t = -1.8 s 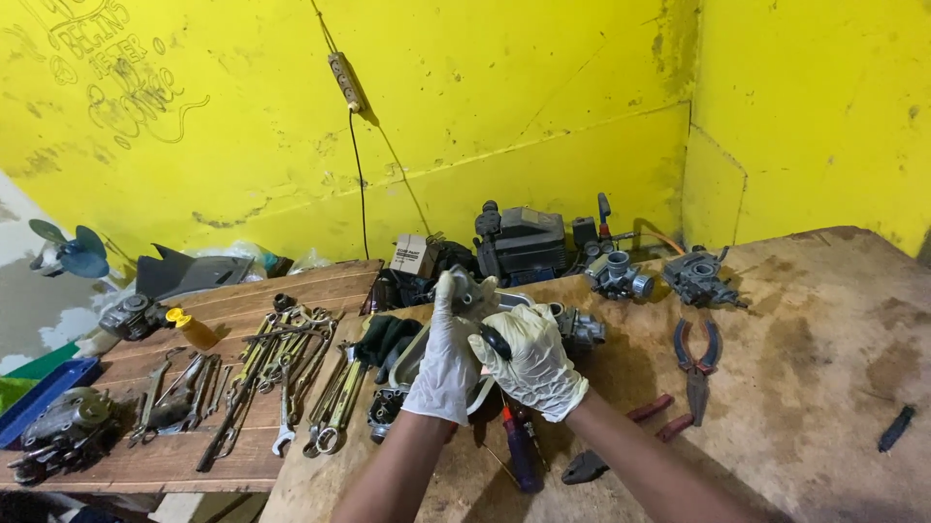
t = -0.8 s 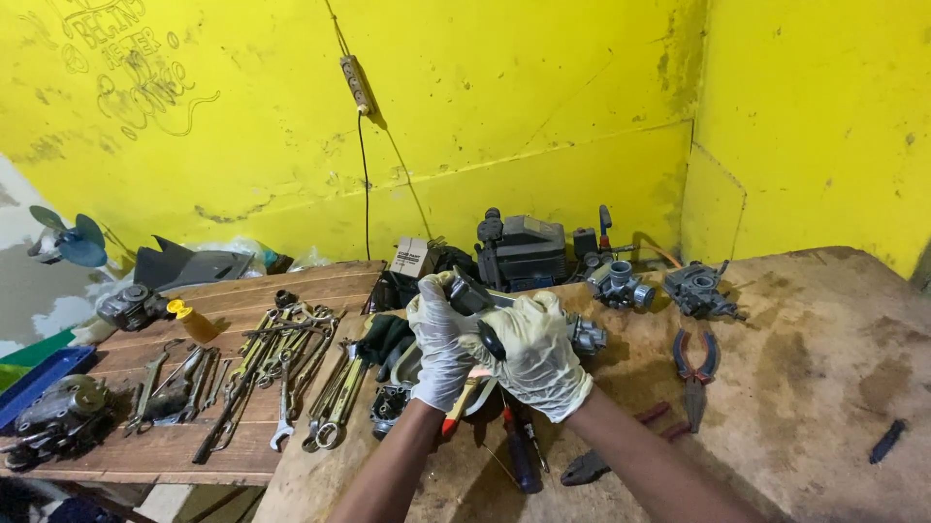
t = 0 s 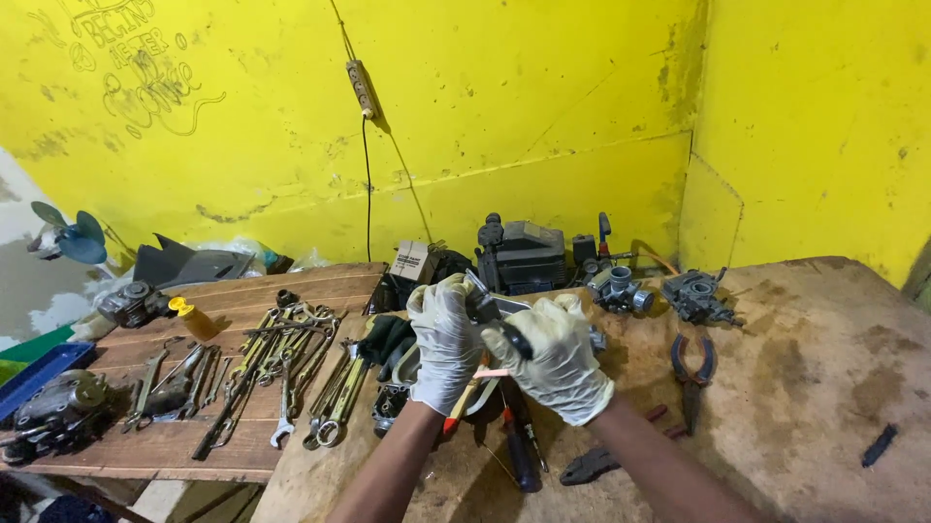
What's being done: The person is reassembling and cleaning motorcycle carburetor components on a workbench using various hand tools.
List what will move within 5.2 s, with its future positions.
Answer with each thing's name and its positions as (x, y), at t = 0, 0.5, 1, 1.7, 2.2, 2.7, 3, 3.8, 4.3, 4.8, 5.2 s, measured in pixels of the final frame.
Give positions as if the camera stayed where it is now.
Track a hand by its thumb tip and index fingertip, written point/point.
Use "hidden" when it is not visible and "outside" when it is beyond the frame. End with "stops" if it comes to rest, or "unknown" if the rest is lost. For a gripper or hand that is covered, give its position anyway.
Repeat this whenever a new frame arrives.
grey metal carburetor float bowl: (479, 304) (489, 311) (490, 312) (485, 319) (486, 315) (495, 302) (507, 293) (618, 380) (633, 384) stops
clear spray bottle with black trigger head: (524, 353) (578, 404) (575, 399) (555, 393) (558, 390) stops
left hand: (488, 324)/(469, 294) (489, 310)/(486, 305) (493, 318)/(492, 306) (478, 313)/(480, 306) (487, 325)/(482, 304) (497, 310)/(487, 294) (506, 312)/(501, 280) (486, 348)/(454, 303) (478, 358)/(459, 321) (479, 397)/(454, 348) (475, 443)/(440, 405)
right hand: (491, 338)/(510, 335) (507, 302)/(520, 332) (500, 305)/(518, 333) (526, 332)/(519, 330) (543, 316)/(531, 298) (488, 306)/(481, 278) (501, 291)/(500, 269) (625, 371)/(625, 351) (641, 372)/(643, 356) (631, 399)/(630, 353) (628, 359)/(636, 339)

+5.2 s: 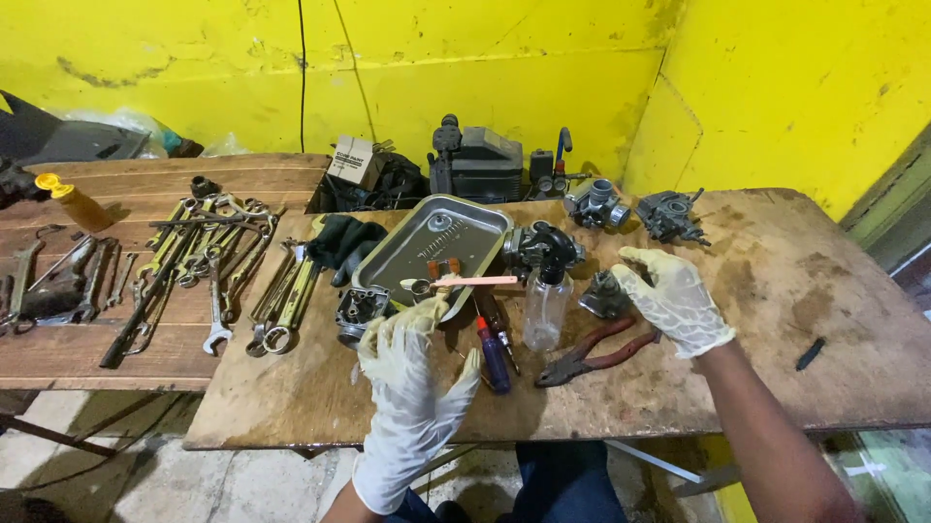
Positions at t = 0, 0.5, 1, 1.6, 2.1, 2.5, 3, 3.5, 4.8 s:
left hand: (467, 350)/(437, 308) (461, 386)/(432, 353) (473, 390)/(457, 362) (476, 399)/(463, 400) stops
right hand: (616, 270)/(621, 251) (590, 323)/(591, 298) (558, 340)/(575, 308) (558, 343)/(573, 312) (550, 343)/(565, 311) (557, 340)/(571, 309) (561, 342)/(575, 313) (561, 341)/(575, 313) (522, 301)/(549, 289)

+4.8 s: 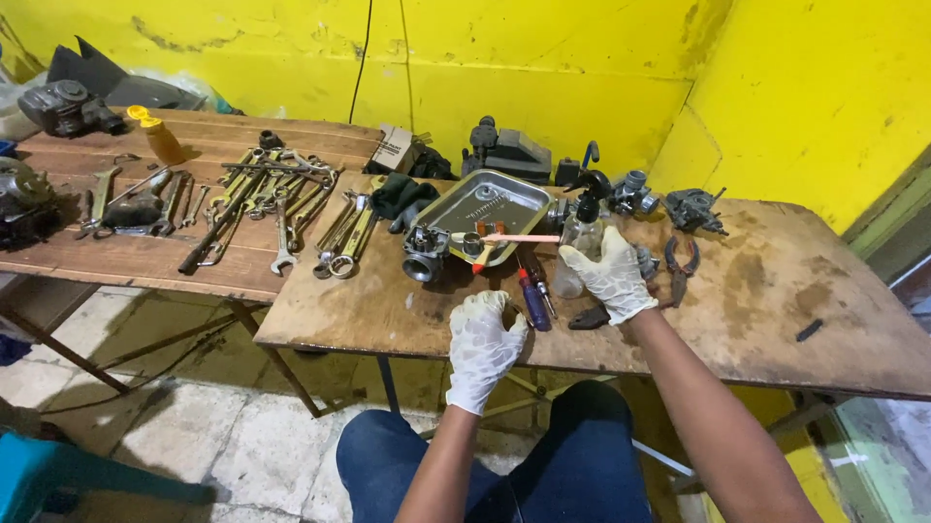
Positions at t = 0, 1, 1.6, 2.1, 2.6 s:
clear spray bottle with black trigger head: (579, 247) (610, 240) (607, 241) (616, 220) (616, 220)
left hand: (517, 321)/(508, 317) (516, 321)/(506, 314) (516, 322)/(506, 312) (515, 320)/(508, 315) (526, 299)/(514, 290)
right hand: (565, 252)/(588, 247) (593, 242)/(631, 225) (615, 234)/(641, 223) (557, 268)/(562, 250) (512, 206)/(513, 202)

